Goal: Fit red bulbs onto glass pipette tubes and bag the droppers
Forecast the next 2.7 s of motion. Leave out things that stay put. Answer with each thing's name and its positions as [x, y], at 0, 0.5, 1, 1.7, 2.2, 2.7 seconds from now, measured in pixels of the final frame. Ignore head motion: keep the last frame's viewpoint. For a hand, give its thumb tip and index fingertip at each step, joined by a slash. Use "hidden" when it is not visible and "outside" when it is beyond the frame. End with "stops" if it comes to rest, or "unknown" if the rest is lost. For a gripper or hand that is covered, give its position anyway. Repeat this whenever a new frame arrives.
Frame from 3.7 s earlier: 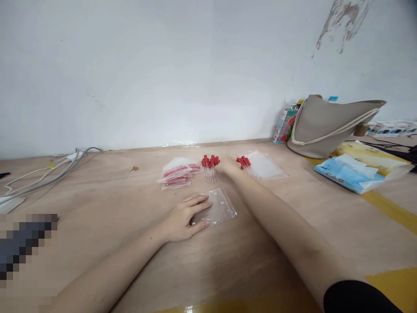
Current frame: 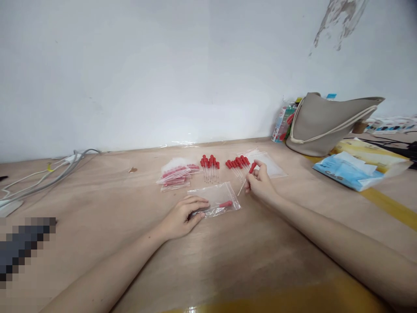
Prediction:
glass dropper with red bulb: [246, 179] [230, 192] [221, 201] [216, 203] [218, 207] [218, 207]
glass dropper with red bulb: [217, 171] [217, 171] [217, 171] [217, 171] [217, 171] [227, 168]
right hand: [245, 174]/[252, 161] [237, 191]/[241, 187] [232, 200]/[232, 199] [235, 209]/[228, 196] [228, 174]/[229, 173] [226, 173]/[227, 162]

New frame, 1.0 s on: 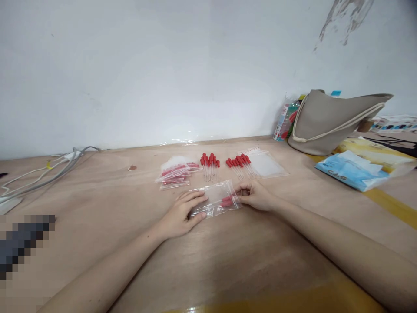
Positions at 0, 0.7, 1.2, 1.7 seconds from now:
glass dropper with red bulb: [218, 170] [218, 170] [218, 170] [227, 167]
right hand: [232, 200]/[232, 199] [234, 208]/[228, 195] [228, 173]/[229, 171] [226, 172]/[227, 161]

